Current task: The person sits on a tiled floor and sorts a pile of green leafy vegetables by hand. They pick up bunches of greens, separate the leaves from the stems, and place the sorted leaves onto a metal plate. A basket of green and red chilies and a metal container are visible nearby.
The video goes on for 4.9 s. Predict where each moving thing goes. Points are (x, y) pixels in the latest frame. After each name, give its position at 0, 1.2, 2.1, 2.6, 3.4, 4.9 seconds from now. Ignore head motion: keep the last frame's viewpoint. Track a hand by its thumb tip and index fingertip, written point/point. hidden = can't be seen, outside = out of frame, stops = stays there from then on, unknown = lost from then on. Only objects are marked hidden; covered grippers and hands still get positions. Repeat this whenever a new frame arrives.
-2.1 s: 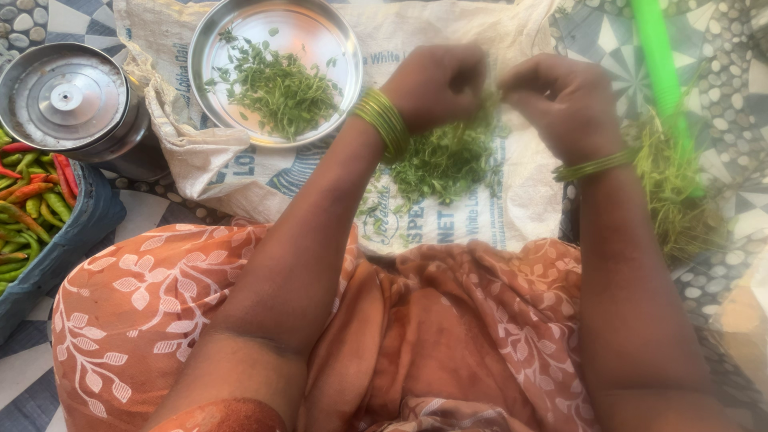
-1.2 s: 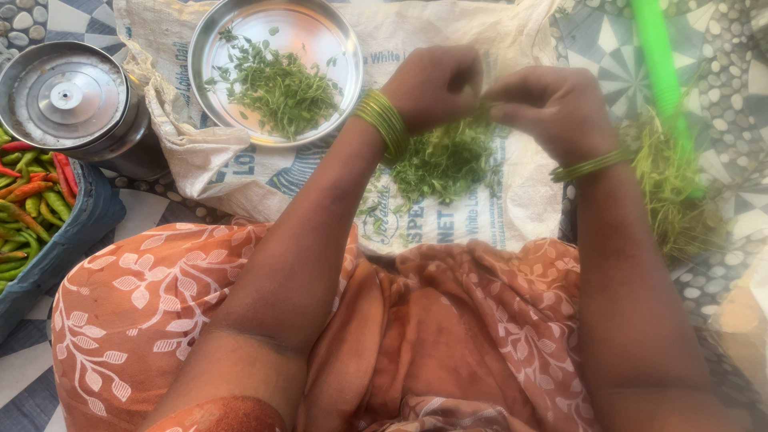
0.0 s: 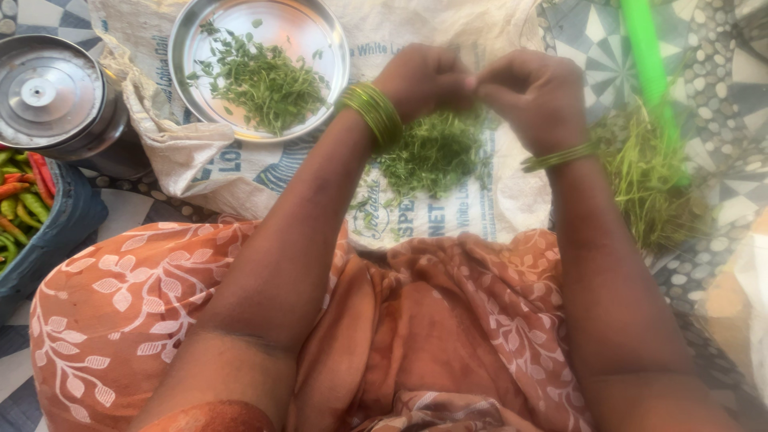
leafy green sprig: (473, 96) (450, 101) hidden hidden hidden hidden
leafy green sprig: hidden hidden (425, 120) (458, 105) stops
left hand: (473, 88)/(468, 97) (448, 90)/(445, 104) (400, 28)/(412, 34) (452, 73)/(452, 77) (458, 85)/(455, 92) (412, 39)/(430, 41)
right hand: (478, 81)/(483, 81) (470, 86)/(464, 96) (434, 126)/(430, 129) (472, 92)/(473, 104) (469, 103)/(472, 113) (476, 109)/(480, 106)

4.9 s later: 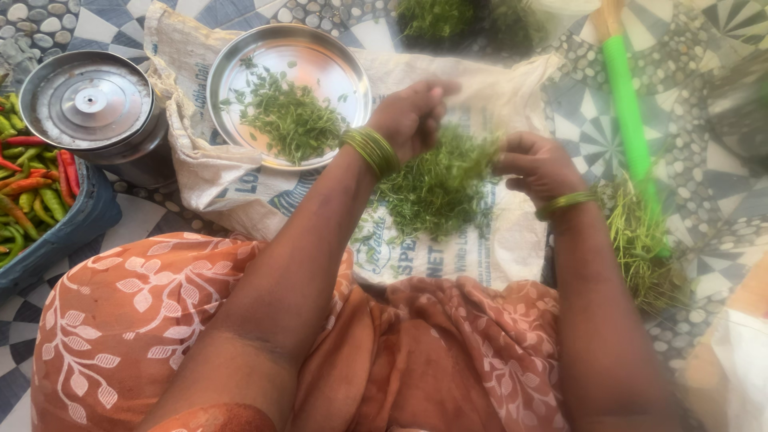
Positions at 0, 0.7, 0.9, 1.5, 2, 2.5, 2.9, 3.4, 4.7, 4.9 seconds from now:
leafy green sprig: (478, 156) (488, 156) (480, 158) (588, 146) hidden hidden hidden hidden hidden hidden
leafy green sprig: hidden hidden hidden hidden (445, 182) (495, 152) (505, 146) (496, 151) (487, 141) (498, 165)
left hand: (441, 88)/(457, 92) (486, 148)/(476, 166) (485, 143)/(471, 162) (428, 80)/(413, 98) (303, 49)/(274, 70) (459, 104)/(464, 91) (466, 149)/(470, 147) (493, 145)/(491, 149) (489, 129)/(470, 141) (422, 72)/(421, 84)
right hand: (491, 159)/(495, 157) (492, 142)/(493, 143) (479, 143)/(484, 141) (576, 146)/(587, 150) (448, 194)/(448, 175) (509, 146)/(504, 155) (514, 143)/(506, 150) (496, 154)/(502, 168) (491, 144)/(489, 151) (505, 155)/(503, 164)

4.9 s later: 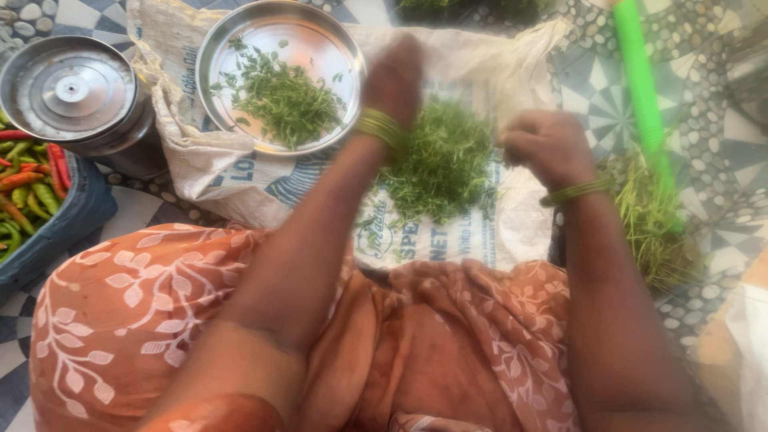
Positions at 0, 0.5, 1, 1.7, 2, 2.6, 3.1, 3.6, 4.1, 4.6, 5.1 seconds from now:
leafy green sprig: hidden (486, 190) (488, 151) (528, 149) (481, 137) (498, 149) (490, 143) hidden hidden hidden hidden
left hand: (418, 52)/(418, 65) (451, 124)/(442, 138) (475, 148)/(461, 157) (431, 72)/(429, 87) (472, 109)/(461, 127) (506, 125)/(494, 147) (492, 106)/(491, 120) outside outside (500, 95)/(493, 84) (398, 60)/(402, 45)
right hand: (506, 136)/(504, 146) (491, 190)/(495, 190) (499, 153)/(505, 162) (522, 138)/(522, 153) (486, 117)/(494, 129) (501, 121)/(503, 128) (490, 135)/(498, 134) (431, 177)/(440, 191) (387, 17)/(385, 2) (523, 113)/(522, 108) (474, 180)/(473, 154)

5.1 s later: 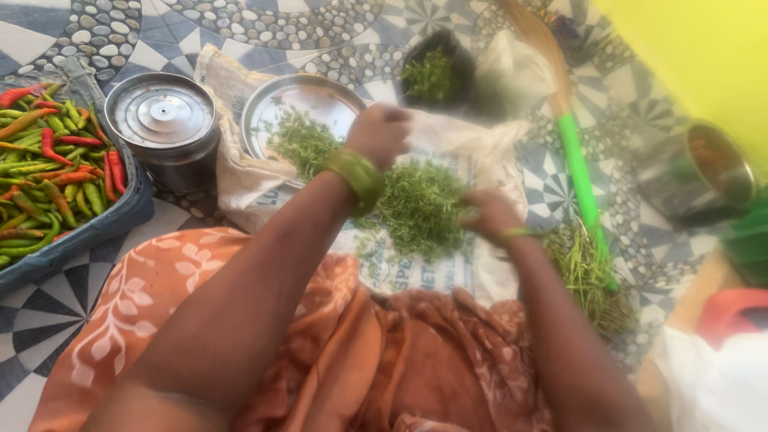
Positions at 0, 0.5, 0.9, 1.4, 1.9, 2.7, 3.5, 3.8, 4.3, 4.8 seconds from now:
bunch of leafy greens: (456, 214) (445, 207) (450, 206) (480, 199) (446, 236) (450, 216) (517, 205) hidden hidden hidden
leafy green sprig: hidden hidden hidden hidden hidden hidden hidden hidden (443, 219) (451, 202)
left hand: (412, 124)/(414, 114) (363, 92)/(361, 97) (379, 105)/(378, 112) (387, 116)/(389, 124) (397, 131)/(401, 140) (445, 215)/(447, 213) (451, 181)/(449, 187) (419, 146)/(418, 157) (416, 151)/(404, 161) (438, 177)/(433, 194)
right hand: (460, 228)/(459, 207) (458, 207)/(455, 200) (491, 190)/(487, 179) (489, 190)/(490, 186) (448, 234)/(454, 231) (457, 215)/(457, 220) (514, 190)/(517, 192) (553, 220)/(563, 208) (447, 215)/(451, 217) (465, 202)/(468, 200)

